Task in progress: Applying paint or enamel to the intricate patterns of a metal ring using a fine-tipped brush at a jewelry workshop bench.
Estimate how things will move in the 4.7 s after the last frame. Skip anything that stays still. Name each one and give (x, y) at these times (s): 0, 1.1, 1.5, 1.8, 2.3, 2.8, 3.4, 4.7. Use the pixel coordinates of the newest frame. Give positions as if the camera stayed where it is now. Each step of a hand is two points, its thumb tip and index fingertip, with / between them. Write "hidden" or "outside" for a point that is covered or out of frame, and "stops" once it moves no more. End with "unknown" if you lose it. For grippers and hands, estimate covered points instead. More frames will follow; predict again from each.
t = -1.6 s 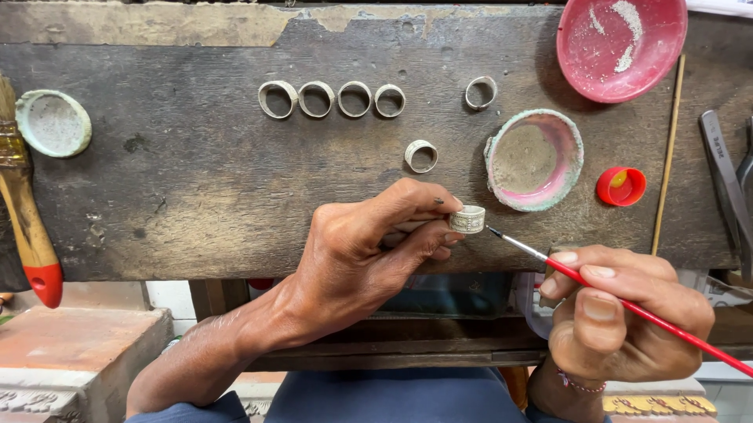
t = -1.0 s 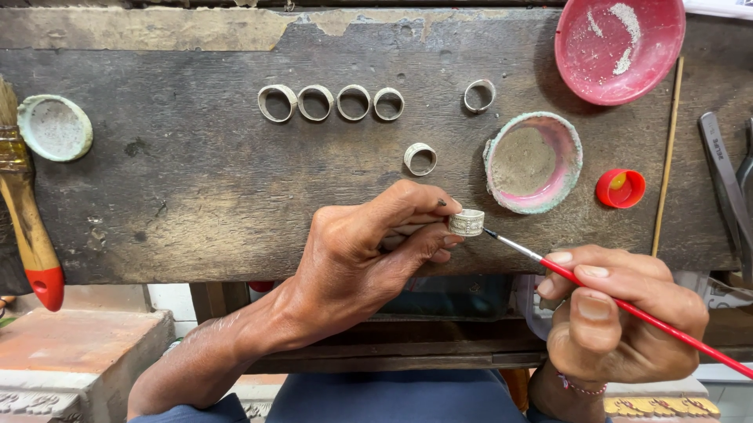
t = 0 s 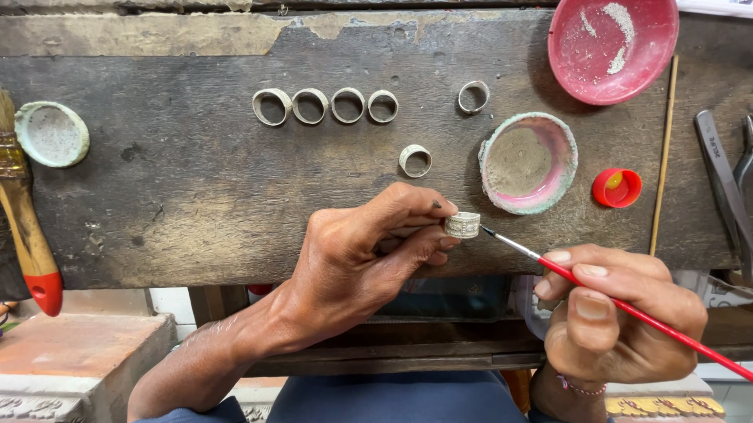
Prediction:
thin red fine-tipped brush: (619, 303) (624, 301) (631, 262) (623, 254) (626, 262) (624, 257) (621, 255) (613, 308)
left hand: (441, 235)/(446, 219) (446, 237)/(448, 218) (440, 235)/(443, 211) (441, 233)/(443, 208) (437, 232)/(439, 208) (436, 229)/(437, 203) (436, 229)/(440, 204) (438, 226)/(443, 206)
right hand: (592, 282)/(590, 277) (597, 282)/(599, 274) (599, 237)/(606, 236) (585, 227)/(595, 221) (595, 244)/(598, 234) (588, 229)/(595, 226) (588, 230)/(593, 224) (578, 280)/(586, 279)

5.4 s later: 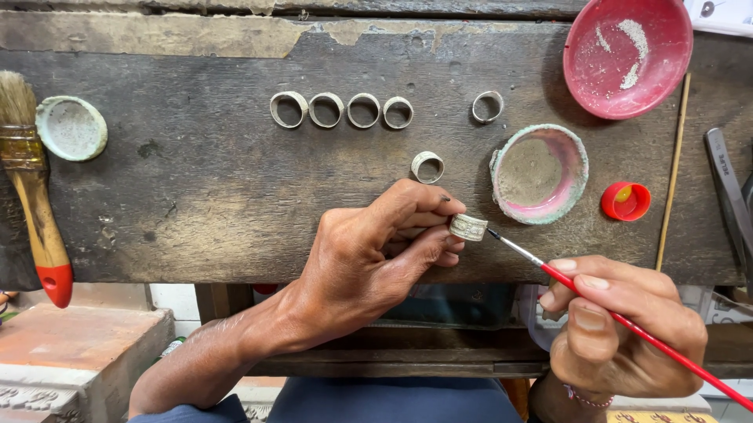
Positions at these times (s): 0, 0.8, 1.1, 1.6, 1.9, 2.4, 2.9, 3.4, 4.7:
thin red fine-tipped brush: (622, 322) (622, 325) (620, 326) (622, 326) (625, 325) (621, 321) (619, 322) (618, 322) (627, 275)
right hand: (590, 294)/(595, 292) (597, 299)/(605, 297) (597, 302)/(603, 301) (597, 307)/(613, 300) (605, 315)/(606, 298) (594, 307)/(602, 293) (587, 300)/(594, 290) (588, 302)/(596, 291) (589, 244)/(598, 237)

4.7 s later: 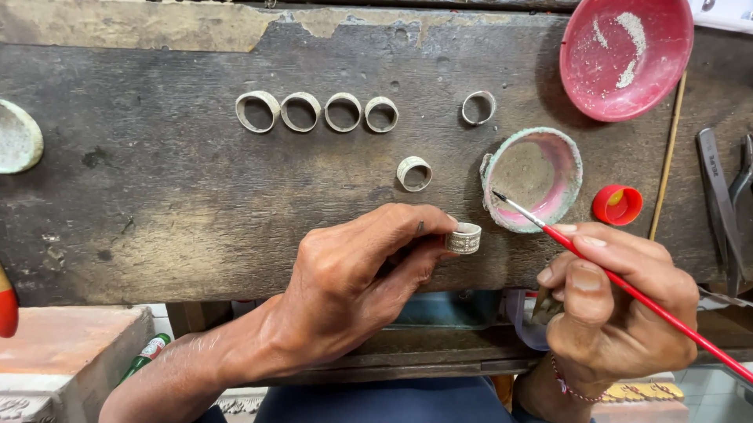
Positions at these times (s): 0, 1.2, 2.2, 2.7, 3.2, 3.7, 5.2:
thin red fine-tipped brush: (626, 288) (622, 343) (645, 297) (635, 292) (629, 292) (639, 314) (626, 341)
right hand: (588, 254)/(596, 247) (588, 307)/(591, 306) (594, 252)/(603, 248) (593, 256)/(598, 248) (589, 256)/(596, 251) (604, 286)/(608, 273) (586, 302)/(592, 303)

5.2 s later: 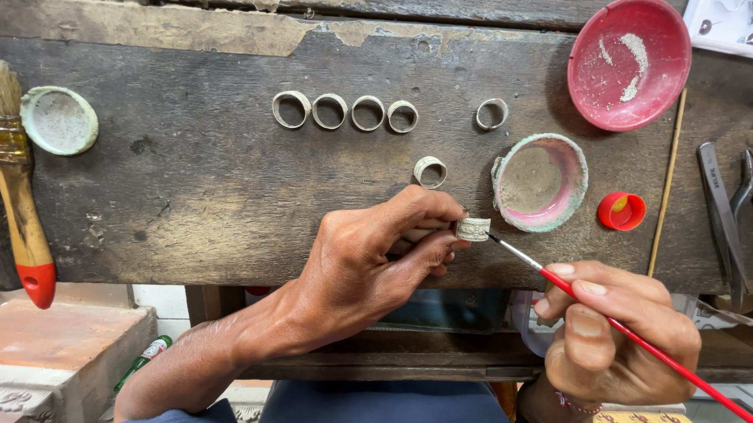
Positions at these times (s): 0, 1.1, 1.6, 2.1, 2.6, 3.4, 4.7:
thin red fine-tipped brush: (625, 331) (642, 257) (635, 255) (643, 287) (627, 308) stops
right hand: (587, 295)/(593, 296) (622, 240)/(622, 236) (616, 235)/(613, 234) (649, 285)/(635, 277) (607, 295)/(604, 282) (605, 292)/(604, 280) (599, 292)/(599, 281)

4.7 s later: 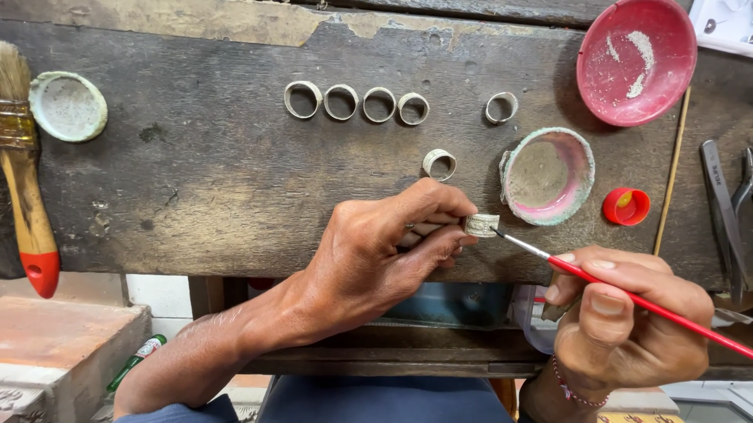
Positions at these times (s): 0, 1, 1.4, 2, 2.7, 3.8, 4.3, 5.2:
thin red fine-tipped brush: (632, 297) (626, 298) (627, 299) (624, 298) (631, 299) (649, 265) (643, 260) (655, 271)
left hand: (471, 237)/(467, 224) (469, 234)/(469, 222) (470, 235)/(467, 222) (471, 234)/(469, 222) (468, 235)/(468, 220) (461, 230)/(471, 209) (461, 232)/(472, 208) (454, 225)/(469, 206)
right hand: (608, 282)/(606, 273) (613, 286)/(613, 277) (615, 289)/(612, 279) (609, 287)/(611, 275) (615, 287)/(616, 276) (620, 242)/(622, 237) (615, 236)/(618, 228) (641, 262)/(638, 250)

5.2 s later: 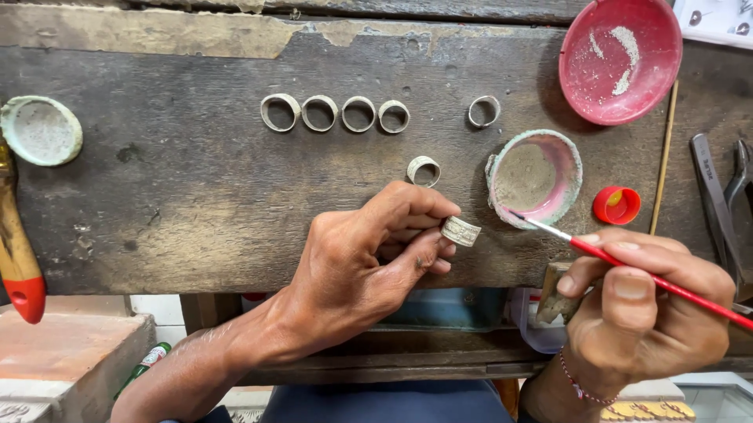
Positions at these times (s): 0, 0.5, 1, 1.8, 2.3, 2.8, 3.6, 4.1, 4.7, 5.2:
thin red fine-tipped brush: (645, 275) (647, 258) (623, 313) (615, 315) (615, 318) (613, 315) (681, 307) (672, 299) (645, 277) (638, 272)
right hand: (630, 267)/(628, 253) (627, 247)/(615, 239) (595, 298)/(602, 285) (582, 295)/(585, 287) (590, 299)/(593, 291) (590, 299)/(592, 288) (630, 278)/(625, 261) (625, 268)/(626, 255) (602, 245)/(602, 240) (596, 237)/(597, 233)

